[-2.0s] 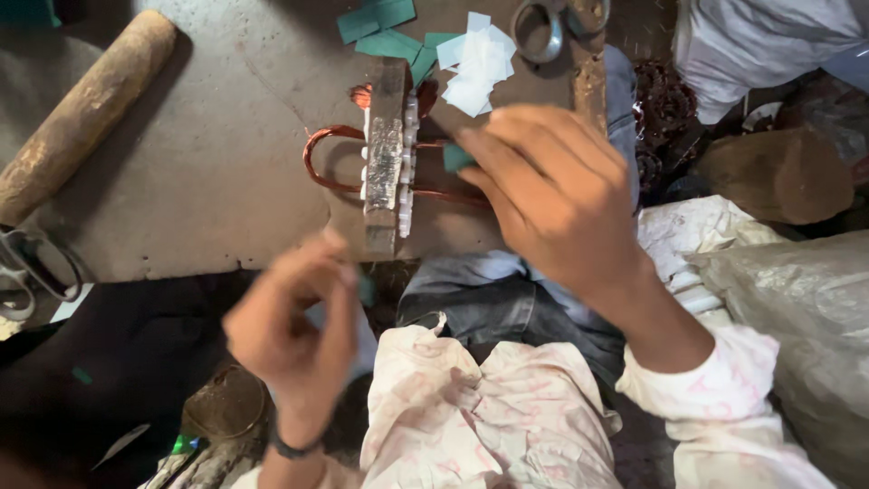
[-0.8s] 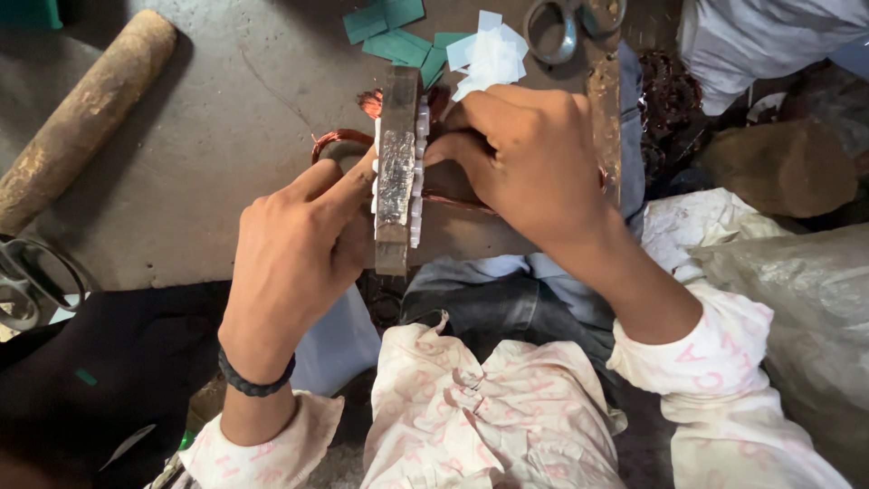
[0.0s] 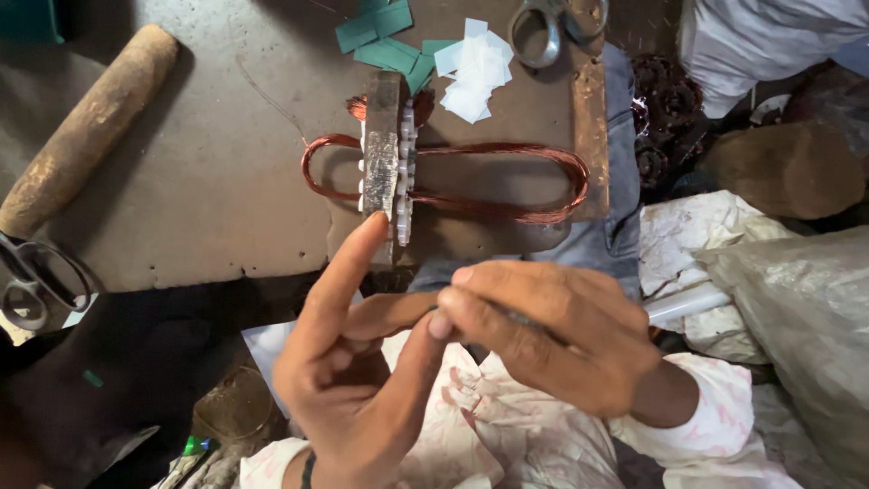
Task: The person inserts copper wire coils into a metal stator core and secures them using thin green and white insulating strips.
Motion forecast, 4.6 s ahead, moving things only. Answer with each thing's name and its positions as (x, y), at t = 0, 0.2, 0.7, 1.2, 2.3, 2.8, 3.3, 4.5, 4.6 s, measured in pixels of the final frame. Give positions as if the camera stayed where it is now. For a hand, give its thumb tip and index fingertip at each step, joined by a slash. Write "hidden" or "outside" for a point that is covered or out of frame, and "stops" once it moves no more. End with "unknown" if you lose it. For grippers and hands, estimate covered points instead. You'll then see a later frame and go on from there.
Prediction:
metal stator core: (384, 163) (384, 163) (368, 169) (348, 199) (355, 197) (346, 192) (387, 156) (377, 175) (378, 176)
copper wire coil: (468, 179) (468, 179) (468, 179) (439, 170) (445, 167) (440, 184) (456, 204) (512, 232) (513, 234)
green insulating strip: (443, 304) (469, 291) (427, 198) (403, 209) hidden hidden hidden hidden hidden
left hand: (447, 315)/(373, 221) (442, 301)/(391, 227) (365, 154)/(366, 102) (376, 237)/(208, 142) (371, 237)/(297, 100) (354, 227)/(209, 136) (417, 169)/(291, 63) (416, 194)/(322, 180) (431, 242)/(371, 231)
right hand: (476, 318)/(457, 292) (480, 283)/(484, 255) (423, 215)/(432, 176) (411, 215)/(411, 193) (406, 198)/(425, 190) (477, 209)/(497, 118) (567, 206)/(508, 227) (657, 246)/(621, 277) (656, 272)/(614, 268)

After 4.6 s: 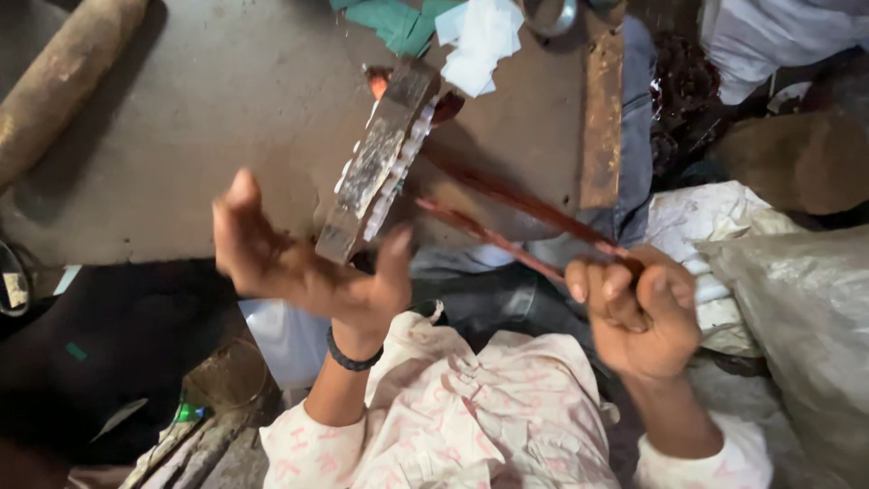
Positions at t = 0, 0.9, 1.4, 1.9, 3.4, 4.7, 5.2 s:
metal stator core: (376, 160) (390, 173) (381, 172) (385, 176) (379, 174) (349, 168) (358, 173)
copper wire coil: (516, 224) (483, 204) (469, 168) (455, 153) (467, 133) (452, 150) (461, 159)
left hand: (430, 232)/(368, 221) (450, 226)/(467, 237) (424, 303)/(326, 266) (387, 272)/(383, 199) (371, 198)/(379, 184) (372, 209)/(349, 161) (357, 201)/(352, 173)
right hand: (666, 273)/(622, 267) (451, 242)/(454, 115) (439, 213)/(464, 63) (439, 196)/(451, 39) (436, 208)/(446, 182) (421, 208)/(435, 188) (421, 210)/(435, 190)

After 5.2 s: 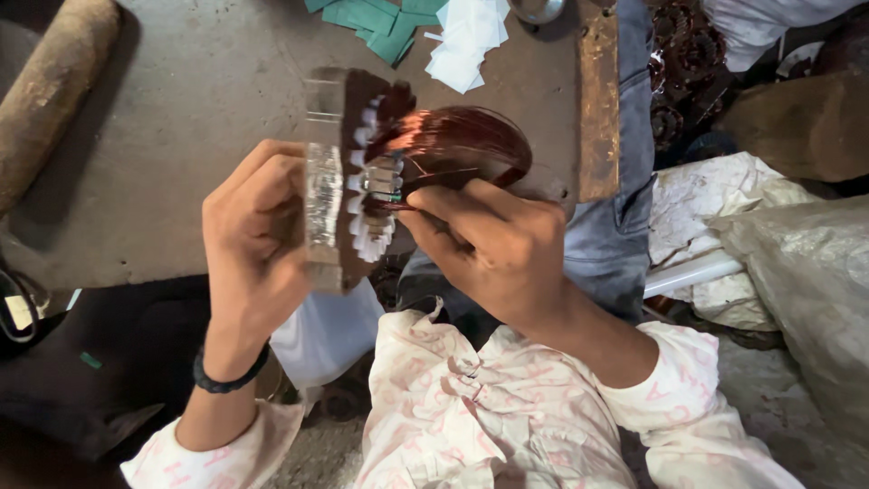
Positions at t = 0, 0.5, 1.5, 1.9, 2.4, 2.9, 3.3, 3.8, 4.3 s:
metal stator core: (342, 181) (362, 177) (360, 179) (332, 171) (347, 172) (353, 187) (340, 173) (363, 182) (348, 184)
left hand: (343, 209)/(335, 181) (361, 209)/(381, 187) (356, 212)/(351, 177) (359, 210)/(339, 175) (324, 205)/(309, 197) (331, 215)/(322, 211) (348, 207)/(319, 200) (333, 214)/(333, 196) (343, 225)/(321, 208)
right hand: (408, 214)/(420, 194) (412, 209)/(418, 191) (408, 208)/(419, 195) (403, 209)/(416, 191) (404, 207)/(419, 190) (409, 218)/(414, 205) (405, 214)/(414, 198) (408, 210)/(409, 200) (407, 220)/(407, 208)

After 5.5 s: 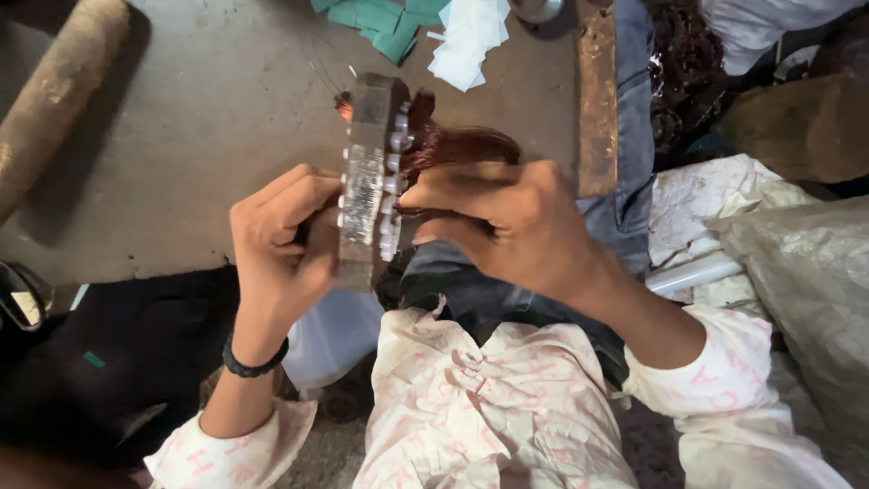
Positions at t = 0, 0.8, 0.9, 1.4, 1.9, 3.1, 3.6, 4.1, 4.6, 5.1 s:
white insulating strip: hidden hidden hidden hidden (503, 131) (499, 206) (511, 222) (509, 240) (407, 220) (400, 213)
left hand: (335, 215)/(344, 194) (330, 213)/(339, 200) (330, 216)/(340, 200) (326, 220)/(330, 204) (324, 221)/(324, 203) (330, 222)/(333, 201) stops
right hand: (416, 232)/(413, 202) (439, 212)/(423, 204) (442, 206)/(427, 201) (544, 100)/(523, 76) (516, 208)/(518, 147) (521, 236)/(509, 213) (538, 243)/(512, 222) (539, 254)/(514, 230) (419, 223)/(419, 205) (418, 219)/(417, 201)

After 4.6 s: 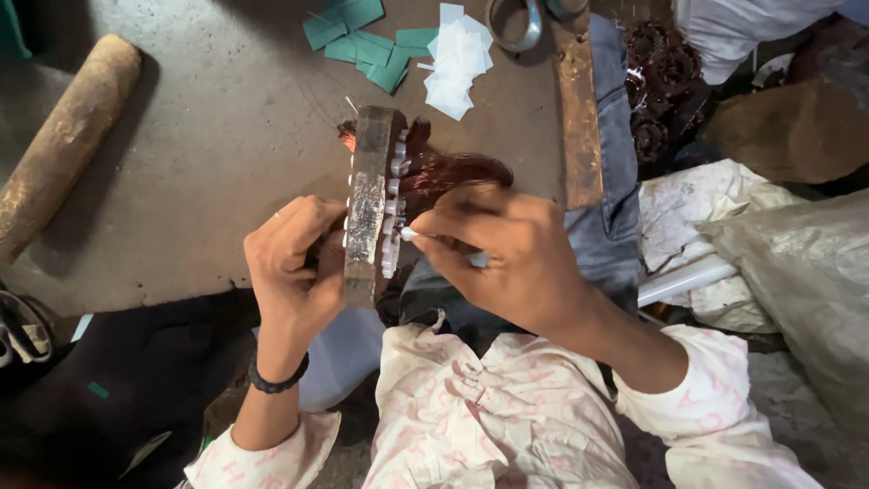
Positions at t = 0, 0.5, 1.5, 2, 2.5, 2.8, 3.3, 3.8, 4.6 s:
metal stator core: (371, 206) (367, 204) (358, 199) (358, 186) (352, 194) (352, 192) (350, 200) (356, 198) (347, 198)
copper wire coil: (449, 183) (447, 180) (412, 177) (436, 163) (409, 171) (414, 180) (419, 190) stops
white insulating strip: (409, 234) (402, 227) (403, 227) (405, 214) (407, 218) (408, 219) (409, 225) (411, 225) (403, 224)
left hand: (339, 237)/(344, 222) (339, 235)/(340, 220) (351, 235)/(352, 213) (341, 195)/(343, 186) (335, 209)/(336, 188) (345, 198)/(347, 176) (353, 204)/(352, 186) (346, 190)/(338, 187) (327, 197)/(328, 175)
right hand: (420, 236)/(420, 219) (419, 233)/(417, 215) (422, 214)/(413, 148) (430, 123)/(445, 97) (424, 170)/(428, 146) (426, 168)/(434, 155) (434, 162)/(429, 143) (445, 170)/(439, 152) (441, 168)/(438, 161)

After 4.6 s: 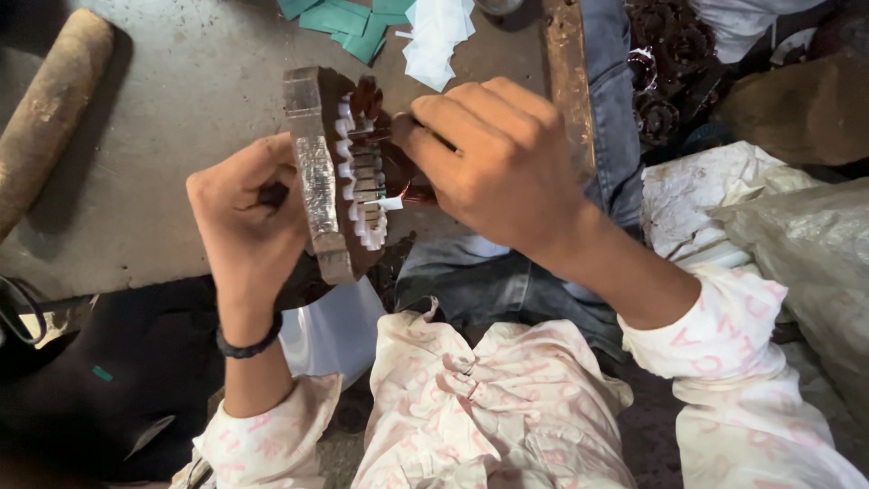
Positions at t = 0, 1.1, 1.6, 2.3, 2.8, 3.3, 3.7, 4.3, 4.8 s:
metal stator core: (330, 175) (335, 171) (342, 171) (347, 171) (345, 174) (342, 178) (328, 183) (349, 181) (340, 187)
copper wire coil: (407, 167) (408, 177) (419, 182) (413, 154) (409, 183) (429, 183) (442, 170) (442, 149) (443, 151)
left hand: (309, 174)/(309, 150) (310, 161)/(319, 153) (320, 158)/(326, 144) (323, 180)/(331, 163) (324, 177)/(331, 165) (326, 173)/(333, 155) (358, 184)/(334, 145) (348, 186)/(341, 139) (345, 194)/(340, 145)
right hand: (424, 143)/(421, 136) (407, 150)/(405, 138) (408, 138)/(407, 129) (390, 212)/(406, 203) (397, 146)/(408, 141) (387, 154)/(406, 115) (414, 135)/(422, 164) (487, 74)/(481, 132) (512, 186)/(459, 138)

